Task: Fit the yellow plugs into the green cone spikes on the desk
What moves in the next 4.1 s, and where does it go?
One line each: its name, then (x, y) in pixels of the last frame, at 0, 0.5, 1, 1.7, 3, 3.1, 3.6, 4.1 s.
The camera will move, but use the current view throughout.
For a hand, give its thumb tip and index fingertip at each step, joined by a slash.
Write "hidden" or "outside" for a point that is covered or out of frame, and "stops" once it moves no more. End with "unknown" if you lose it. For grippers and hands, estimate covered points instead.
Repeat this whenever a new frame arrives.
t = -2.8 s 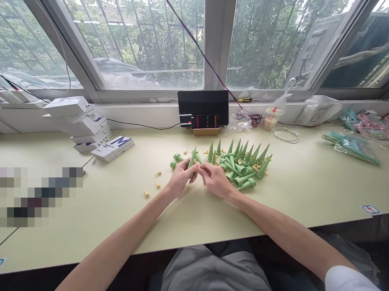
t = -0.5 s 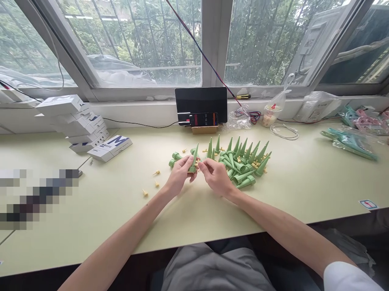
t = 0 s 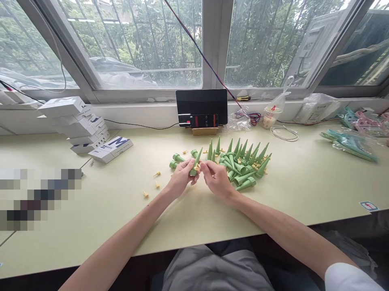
green cone spike: (196, 162) (202, 171) (218, 151) (203, 151) (208, 152) (207, 151) (207, 149) (208, 146)
small yellow plug: (198, 168) (204, 177) hidden hidden hidden hidden hidden hidden
left hand: (199, 159)/(198, 170) (207, 166)/(206, 170) (191, 158)/(198, 168) (210, 181)/(198, 190) (210, 183)/(201, 193) stops
right hand: (201, 164)/(202, 174) (210, 155)/(209, 161) (229, 136)/(232, 141) (201, 141)/(204, 147) (209, 143)/(212, 148) (209, 142)/(212, 147) (209, 141)/(211, 145) (224, 141)/(225, 145)

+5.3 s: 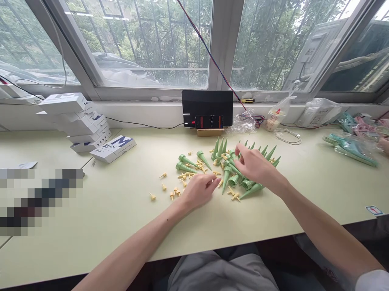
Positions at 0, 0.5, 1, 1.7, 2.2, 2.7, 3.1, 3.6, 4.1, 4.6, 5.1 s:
green cone spike: hidden (204, 162) (206, 172) (204, 175) (204, 175) stops
left hand: (219, 178)/(209, 190) (205, 160)/(204, 162) (208, 162)/(201, 162) (208, 163)/(203, 161) (207, 162)/(203, 161) (208, 163)/(205, 163) (209, 163)/(206, 164) (210, 163)/(207, 164) (211, 162)/(207, 165) (210, 164)/(207, 166) (208, 165)/(205, 165)
right hand: (237, 161)/(236, 158) (208, 170)/(207, 168) (214, 173)/(212, 175) (215, 177)/(210, 180) (213, 179)/(211, 181) (213, 179)/(211, 180) (212, 172)/(210, 174) (214, 168)/(212, 170) (214, 168)/(212, 168) (214, 168)/(211, 170) (212, 170)/(212, 175)

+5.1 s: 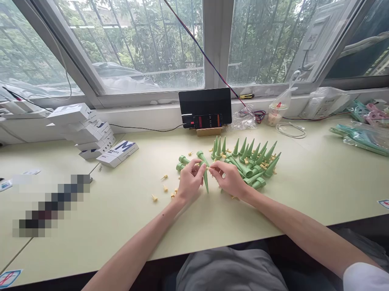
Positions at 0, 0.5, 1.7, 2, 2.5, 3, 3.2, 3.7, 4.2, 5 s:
green cone spike: (205, 177) (204, 177) (203, 177) (203, 177) (202, 174) (205, 169) (204, 168) (203, 174) stops
right hand: (210, 170)/(211, 174) (211, 170)/(211, 174) (209, 172)/(207, 169) (209, 172)/(207, 170) (210, 171)/(209, 174) (210, 169)/(216, 179) (210, 169)/(212, 176) (210, 169)/(209, 168) (211, 170)/(209, 168) (213, 170)/(209, 164)

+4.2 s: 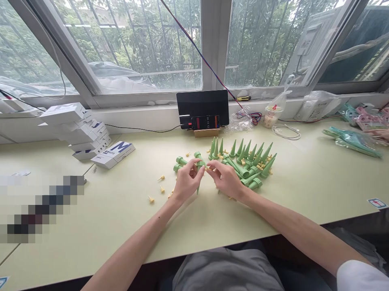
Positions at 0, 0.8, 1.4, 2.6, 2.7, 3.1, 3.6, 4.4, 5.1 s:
left hand: (205, 168)/(204, 164) (205, 168)/(205, 163) (206, 168)/(204, 164) (206, 168)/(205, 164) (207, 169)/(205, 163) (211, 174)/(207, 159) stops
right hand: (208, 171)/(206, 169) (210, 171)/(206, 165) (208, 170)/(206, 170) (209, 169)/(214, 179) (209, 169)/(214, 179) (210, 168)/(216, 178) (209, 169)/(213, 179) (209, 169)/(217, 180) (207, 170)/(211, 180)

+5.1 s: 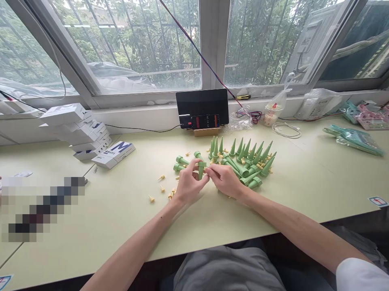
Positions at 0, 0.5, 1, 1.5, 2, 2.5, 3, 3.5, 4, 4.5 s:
left hand: (208, 173)/(204, 164) (209, 174)/(204, 164) (209, 174)/(206, 165) (209, 175)/(207, 163) (208, 174)/(208, 161) (209, 172)/(206, 159) (206, 166)/(205, 160) stops
right hand: (206, 169)/(210, 179) (205, 170)/(207, 165) (205, 170)/(203, 164) (206, 170)/(204, 166) (208, 171)/(204, 165) (207, 169)/(207, 168) (206, 169)/(211, 175) (208, 170)/(216, 177) stops

